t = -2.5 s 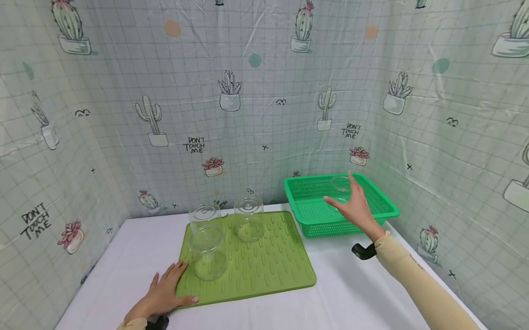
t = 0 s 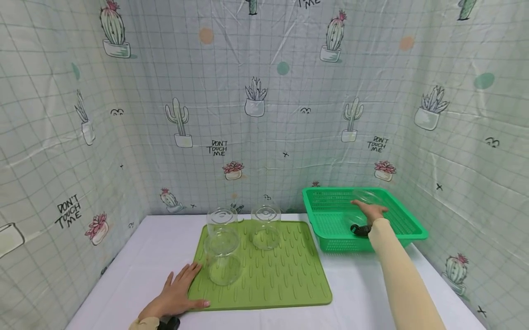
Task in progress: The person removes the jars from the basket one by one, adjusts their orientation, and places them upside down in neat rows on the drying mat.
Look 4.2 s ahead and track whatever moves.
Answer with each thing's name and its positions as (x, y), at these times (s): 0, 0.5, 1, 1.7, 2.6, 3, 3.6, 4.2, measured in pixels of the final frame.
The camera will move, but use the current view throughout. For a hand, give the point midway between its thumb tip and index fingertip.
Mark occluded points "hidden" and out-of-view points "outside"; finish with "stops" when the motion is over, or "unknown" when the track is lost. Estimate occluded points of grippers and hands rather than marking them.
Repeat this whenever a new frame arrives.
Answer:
clear plastic jar: (363, 207) (363, 202) (356, 196) (322, 196) (293, 218) (286, 222) (281, 206) hidden
right hand: (370, 203) (366, 193) (357, 189) (327, 192) (294, 220) (290, 223) (317, 187) unknown

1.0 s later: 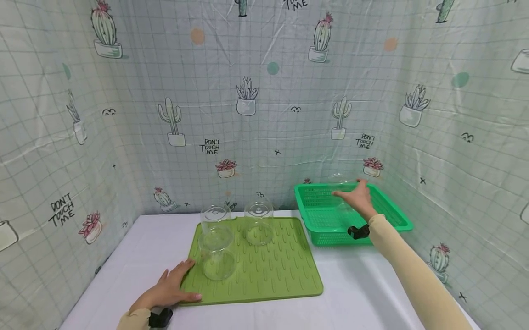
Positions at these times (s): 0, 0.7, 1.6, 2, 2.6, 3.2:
clear plastic jar: (345, 192) (312, 192) (284, 213) (278, 217) (272, 201) hidden
left hand: (201, 274) (186, 220) (266, 206) (270, 210) (254, 203) unknown
right hand: (346, 184) (317, 187) (285, 215) (281, 218) (306, 182) unknown

